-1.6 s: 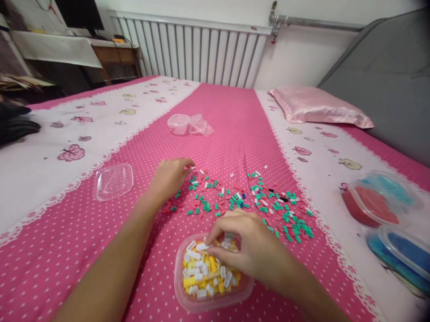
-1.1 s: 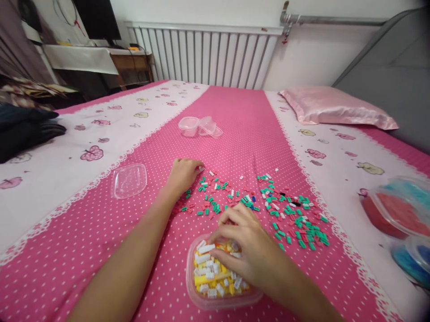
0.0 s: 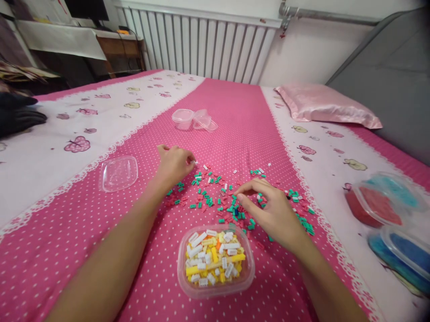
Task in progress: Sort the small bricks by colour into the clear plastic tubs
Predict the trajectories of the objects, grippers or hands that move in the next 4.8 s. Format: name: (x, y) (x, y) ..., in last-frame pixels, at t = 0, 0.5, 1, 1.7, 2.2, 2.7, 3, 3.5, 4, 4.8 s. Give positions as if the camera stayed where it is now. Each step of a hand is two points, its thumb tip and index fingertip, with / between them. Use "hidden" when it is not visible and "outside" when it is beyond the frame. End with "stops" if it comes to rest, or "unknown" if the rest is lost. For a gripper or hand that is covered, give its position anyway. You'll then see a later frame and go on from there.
white brick: (193, 163) (242, 264) (241, 258) (236, 246) stops
small white brick: hidden hidden hidden (227, 186) (226, 188) (225, 190) (223, 216) (221, 236) hidden hidden
left hand: (193, 163)/(193, 165) (236, 264)/(240, 269) (236, 256)/(234, 258) (206, 173)/(209, 175) (227, 188)/(228, 188) (223, 188)/(225, 189) (220, 213)/(225, 215) (218, 243)/(218, 233) (207, 182)/(207, 184) (208, 181)/(210, 181)
right hand: (239, 195)/(237, 199) (239, 192)/(236, 195) (238, 193)/(235, 196) (257, 186)/(253, 185) (240, 192)/(239, 188) (239, 233)/(234, 231) (240, 231)/(231, 232) (254, 216)/(241, 218) (232, 233)/(214, 235) (243, 205)/(231, 207)

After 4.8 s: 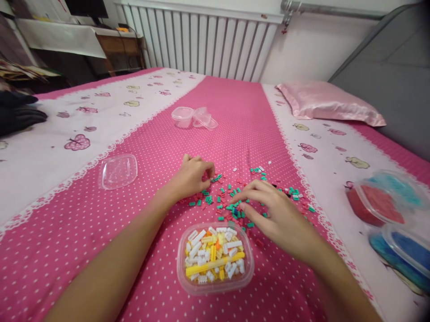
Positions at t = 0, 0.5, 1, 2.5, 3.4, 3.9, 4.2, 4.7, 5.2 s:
small white brick: (206, 165) (206, 165) (206, 165) (206, 165) hidden hidden (230, 233) hidden hidden
small white brick: (234, 169) (234, 169) (234, 169) (234, 169) (234, 169) (237, 178) (239, 184) (243, 197) hidden
left hand: (208, 179)/(210, 178) (197, 175)/(196, 178) (195, 177)/(198, 179) (216, 251)/(217, 241) (205, 166)/(208, 168) (212, 165)/(212, 153) (234, 242)/(235, 223) (223, 221)/(228, 201) (219, 198)/(219, 195)
right hand: (242, 203)/(231, 205) (242, 200)/(233, 203) (240, 201)/(231, 204) (240, 203)/(233, 204) (274, 175)/(266, 170) (237, 165)/(230, 163) (234, 171)/(231, 171) (242, 196)/(241, 195) (238, 233)/(221, 233)

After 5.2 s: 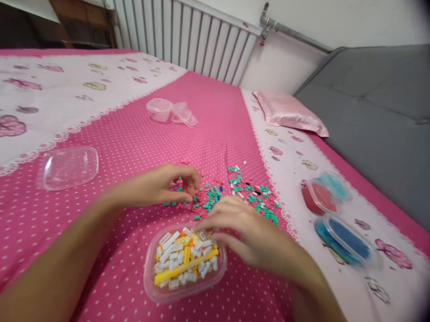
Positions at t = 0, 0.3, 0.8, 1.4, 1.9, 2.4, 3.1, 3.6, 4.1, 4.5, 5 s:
small white brick: hidden hidden hidden hidden hidden (260, 201) (240, 225) (206, 263) hidden hidden hidden
right hand: (212, 234)/(195, 236) (265, 191)/(259, 190) (258, 190)/(256, 193) (204, 236)/(210, 243) (281, 196)/(276, 198) (264, 206)/(261, 204) (251, 226)/(242, 226) (204, 270)/(208, 261) (215, 276)/(208, 264) (284, 189)/(279, 188) (271, 191)/(274, 193)

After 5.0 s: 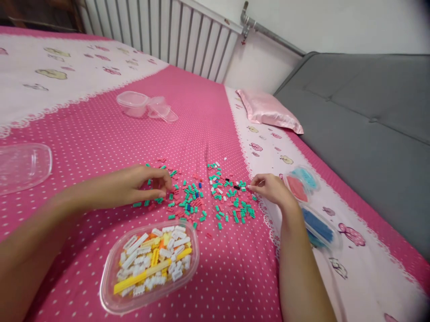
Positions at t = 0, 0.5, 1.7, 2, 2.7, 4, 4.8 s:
white brick: (247, 188) (179, 245) hidden hidden hidden hidden hidden
right hand: (249, 187)/(251, 189) (163, 263)/(172, 250) (239, 183)/(237, 182) (240, 180)/(238, 179) (233, 185)/(233, 186) (231, 177)/(227, 175) (217, 179)/(213, 180)

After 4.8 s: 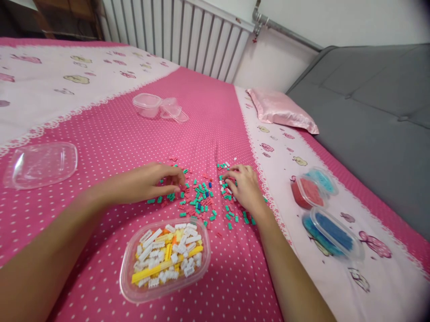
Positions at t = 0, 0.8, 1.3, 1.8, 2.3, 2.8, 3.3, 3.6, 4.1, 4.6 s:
right hand: (227, 178)/(223, 179) (146, 252)/(146, 257) (159, 253)/(145, 253) (160, 258)/(143, 272) (224, 182)/(221, 181) (222, 184)/(221, 184) (178, 222)/(174, 231) (153, 260)/(139, 272) (229, 182)/(226, 183) (223, 188)/(223, 189)

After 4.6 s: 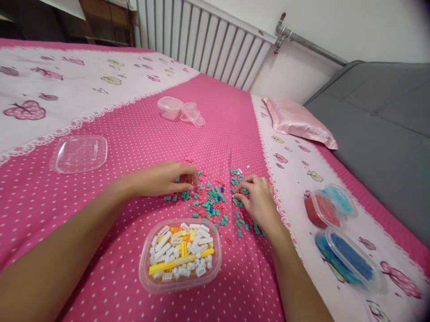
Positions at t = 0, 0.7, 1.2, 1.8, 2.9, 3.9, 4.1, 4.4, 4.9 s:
right hand: (236, 193)/(235, 194) (157, 271)/(156, 279) (183, 269)/(174, 281) (243, 197)/(243, 200) (184, 270)/(183, 277) (225, 264)/(209, 282) (227, 266)/(208, 281) (226, 269)/(214, 283) (231, 263)/(216, 276)

